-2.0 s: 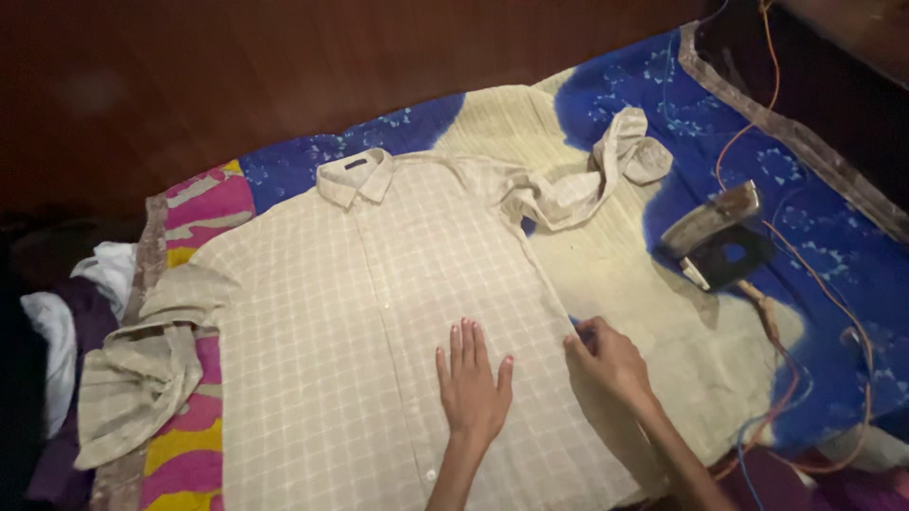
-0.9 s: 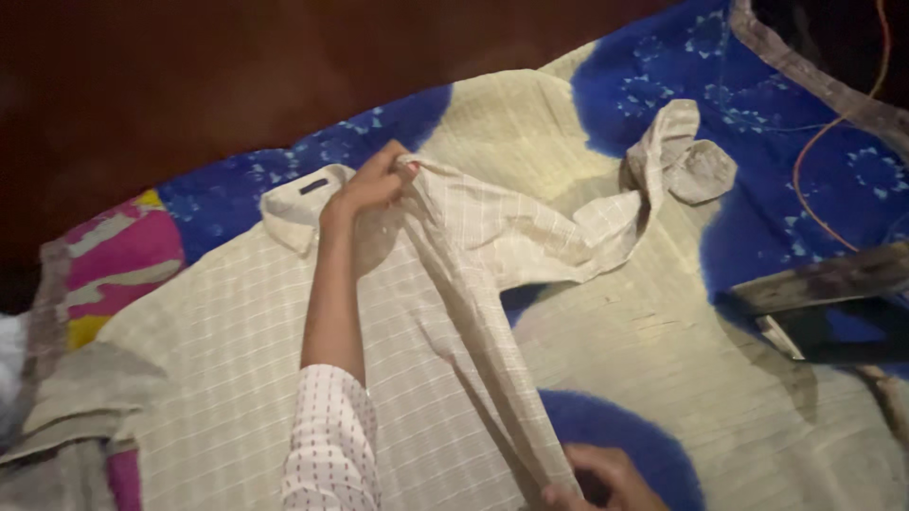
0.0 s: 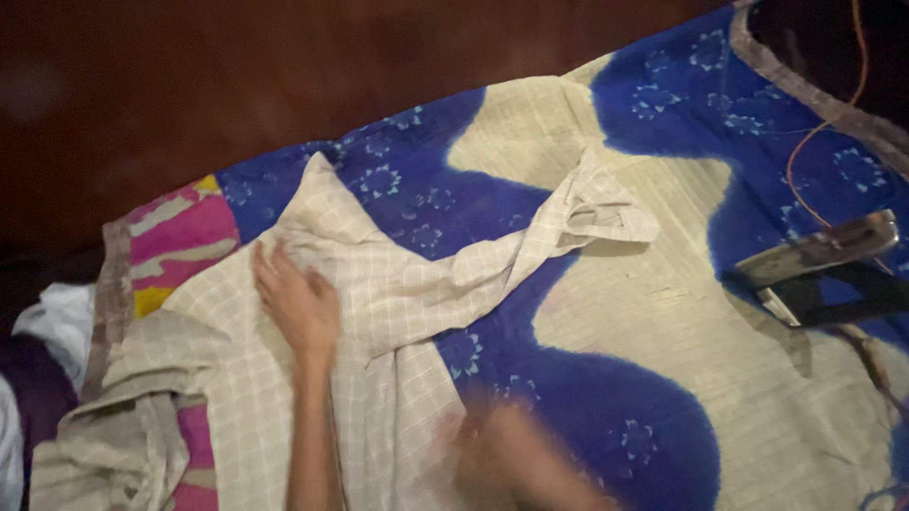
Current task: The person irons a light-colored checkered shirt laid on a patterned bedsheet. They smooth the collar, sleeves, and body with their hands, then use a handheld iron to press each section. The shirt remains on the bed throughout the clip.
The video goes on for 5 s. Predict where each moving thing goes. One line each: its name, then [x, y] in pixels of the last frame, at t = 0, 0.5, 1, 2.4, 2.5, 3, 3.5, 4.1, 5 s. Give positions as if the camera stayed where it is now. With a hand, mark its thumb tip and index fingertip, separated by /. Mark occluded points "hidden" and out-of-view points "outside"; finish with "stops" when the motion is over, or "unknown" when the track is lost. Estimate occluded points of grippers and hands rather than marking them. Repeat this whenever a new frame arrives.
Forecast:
cream checkered shirt: [341, 369] [321, 374] [338, 388] [354, 395] [354, 399] [350, 406] [342, 397] [349, 403] [342, 400]
left hand: [316, 271]/[280, 240] [378, 359]/[356, 321] [343, 353]/[338, 338] [550, 349]/[543, 321] [577, 340]/[575, 322] [602, 360]/[604, 325] [624, 410]/[603, 329] [616, 437]/[589, 338] [516, 381]/[480, 313]
right hand: [470, 429]/[472, 383] [575, 213]/[591, 203] [681, 350]/[706, 336] [695, 342]/[715, 341] [686, 343]/[701, 348] [704, 398]/[694, 407] [690, 393]/[709, 391] [703, 366]/[735, 366] [742, 416]/[730, 379]

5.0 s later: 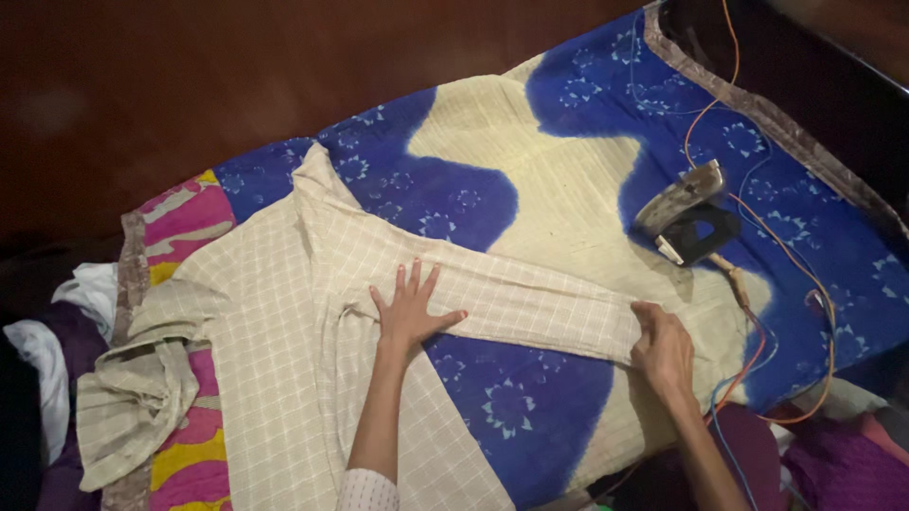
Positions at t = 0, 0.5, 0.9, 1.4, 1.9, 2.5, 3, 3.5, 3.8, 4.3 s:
cream checkered shirt: [320, 341] [324, 343] [328, 340] [329, 333] [329, 333] [329, 333] [329, 333] [325, 333] [326, 320] [315, 322]
chrome iron with black handle: [687, 217] [687, 217] [687, 217] [687, 217] [657, 196] [576, 237] [547, 250] [457, 282] [391, 276] [378, 252]
left hand: [465, 319]/[435, 267] [471, 283]/[455, 257] [483, 284]/[460, 249] [588, 320]/[564, 273] [526, 342]/[496, 296] [592, 348]/[587, 287] [546, 353]/[529, 291] [346, 308]/[328, 299] [347, 294]/[330, 297] [338, 302]/[326, 298]
right hand: [647, 331]/[637, 303] [506, 310]/[501, 280] [537, 357]/[549, 296] [695, 248]/[734, 229] [654, 200]/[662, 192] [579, 195]/[585, 213] [540, 203]/[547, 221] [425, 233]/[442, 248] [357, 236]/[377, 248] [349, 210]/[372, 217]

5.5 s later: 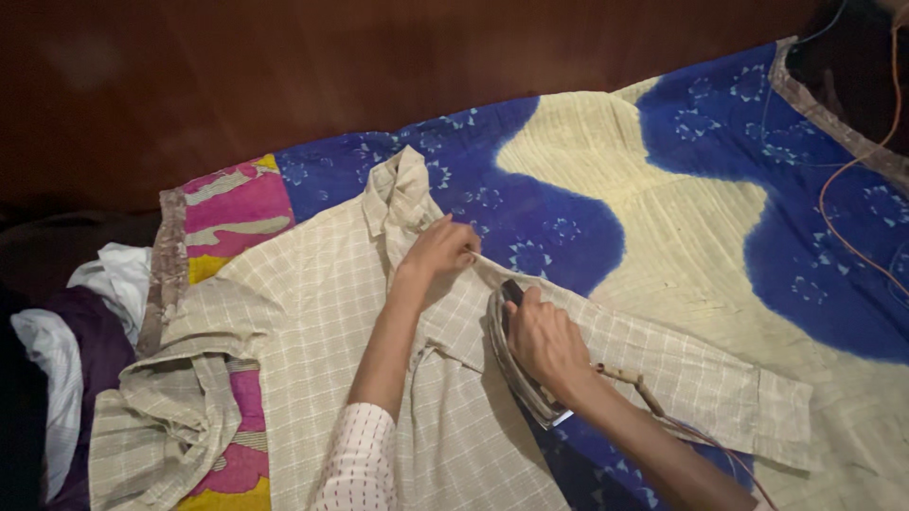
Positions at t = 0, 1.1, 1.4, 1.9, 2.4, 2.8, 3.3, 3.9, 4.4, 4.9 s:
cream checkered shirt: [386, 369] [386, 355] [384, 356] [380, 372] [381, 358] [383, 339] [384, 350] [382, 357] [383, 361] [391, 366]
chrome iron with black handle: [530, 355] [507, 317] [496, 321] [531, 319] [667, 239] [690, 233] stops
left hand: [470, 261]/[473, 252] [448, 245]/[450, 229] [444, 241]/[447, 227] [447, 287]/[429, 270] [491, 296]/[448, 264] [489, 294]/[452, 260] [493, 297]/[454, 265] [497, 298]/[457, 263] [500, 304]/[458, 266] [493, 295]/[438, 264]
right hand: [509, 304]/[533, 308] [481, 279]/[504, 279] [467, 288]/[492, 282] [497, 273]/[521, 270] [647, 194]/[664, 165] [528, 291]/[530, 272] [507, 276]/[514, 268] [439, 248]/[452, 238] [431, 243]/[448, 228] [432, 225]/[444, 227]

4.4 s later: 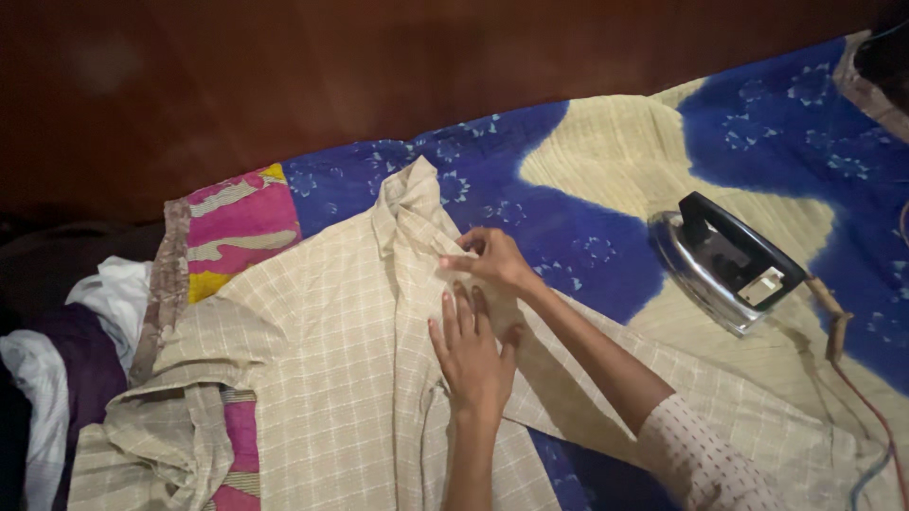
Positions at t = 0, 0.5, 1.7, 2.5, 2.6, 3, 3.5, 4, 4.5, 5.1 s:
cream checkered shirt: [391, 390] [399, 397] [407, 383] [403, 388] [403, 387] [417, 389] [400, 382] [400, 382] [400, 382] [399, 402]
chrome iron with black handle: [726, 264] [726, 264] [726, 264] [726, 264] [726, 264] [726, 264] [726, 264] [687, 252] [701, 283] [502, 341]
left hand: [516, 334]/[473, 291] [509, 324]/[451, 289] [522, 317]/[502, 286] [610, 348]/[585, 313] [616, 352]/[587, 317] [612, 351]/[585, 315] [633, 373]/[623, 329] [657, 402]/[616, 334] [587, 412]/[547, 362] [418, 380]/[385, 361]
right hand: [444, 264]/[462, 248] [445, 246]/[458, 247] [698, 277]/[682, 259] [652, 348]/[640, 340] [646, 356]/[646, 345] [659, 332]/[666, 330] [683, 432]/[693, 370] [667, 196]/[693, 218] [675, 225]/[679, 247] [472, 261]/[484, 289]

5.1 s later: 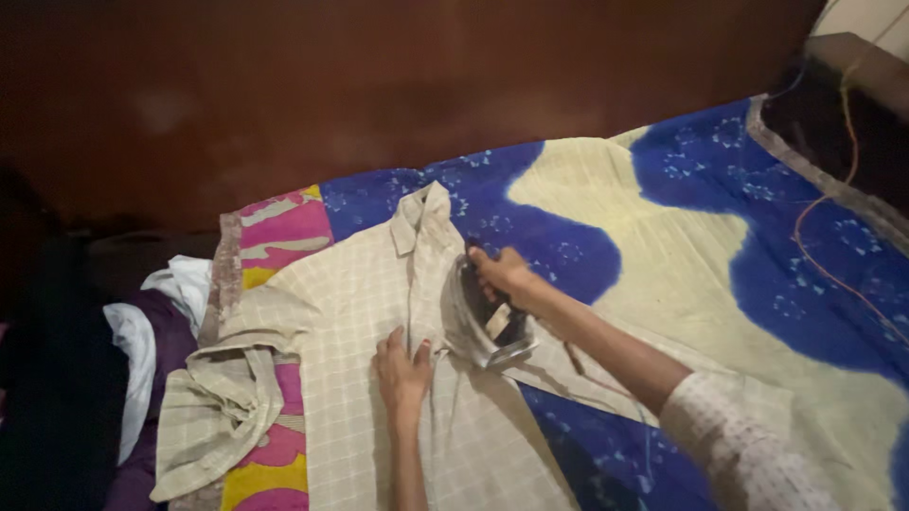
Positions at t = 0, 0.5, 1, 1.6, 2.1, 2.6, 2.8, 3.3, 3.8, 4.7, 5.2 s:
chrome iron with black handle: [493, 312] [466, 287] [470, 254] [474, 289] [479, 315] [488, 328] [488, 301] [502, 281] [533, 348] [528, 341] [522, 299]
left hand: [425, 346]/[399, 331] [425, 340]/[407, 332] [427, 342]/[409, 335] [426, 337]/[414, 331] [426, 337]/[412, 332] [435, 346]/[440, 325] [446, 345]/[444, 340] [444, 345]/[447, 333] [473, 374]/[471, 349] [490, 370]/[476, 340] [487, 368]/[474, 337]
right hand: [471, 249]/[481, 273] [457, 234]/[463, 265] [462, 201]/[466, 227] [461, 236]/[466, 262] [455, 269]/[474, 297] [461, 279]/[484, 292] [464, 251]/[489, 261] [482, 232]/[502, 246] [504, 295]/[527, 310] [502, 288]/[528, 302] [495, 244]/[517, 255]

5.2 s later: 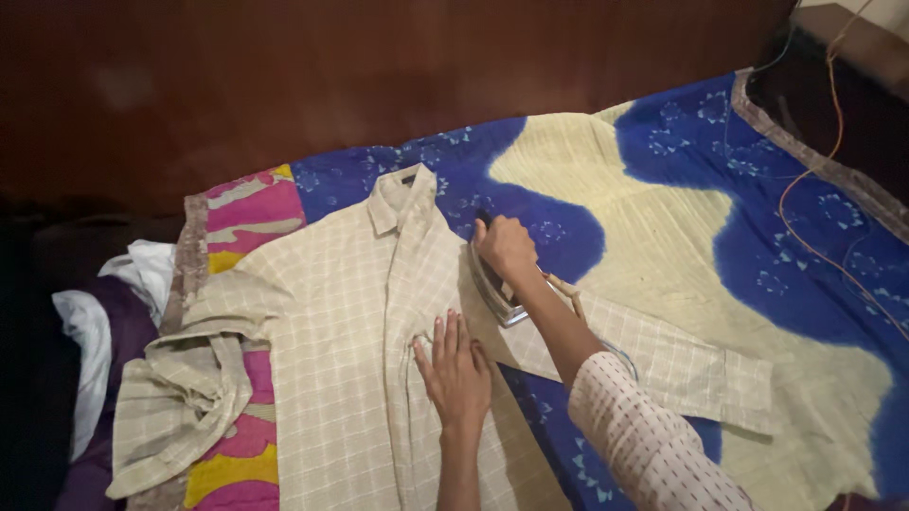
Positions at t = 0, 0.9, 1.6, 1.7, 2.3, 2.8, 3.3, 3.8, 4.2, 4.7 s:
chrome iron with black handle: [504, 274] [585, 359] [550, 293] [549, 285] [624, 326] [646, 340] [700, 350] [756, 347] [725, 352] [693, 341]
left hand: [473, 345]/[458, 315] [472, 335]/[459, 308] [501, 293]/[488, 268] [505, 298]/[488, 269] [522, 298]/[485, 267] [556, 329]/[524, 292] [560, 328]/[529, 290] [556, 326]/[530, 291] [576, 339]/[559, 302] [581, 338]/[567, 305]
right hand: [475, 220]/[497, 230] [560, 306]/[586, 321] [531, 237]/[551, 250] [527, 230]/[547, 242] [605, 270]/[626, 286] [626, 286]/[647, 302] [682, 290]/[701, 311] [742, 285]/[760, 307] [702, 326]/[714, 324] [660, 308]/[675, 308]

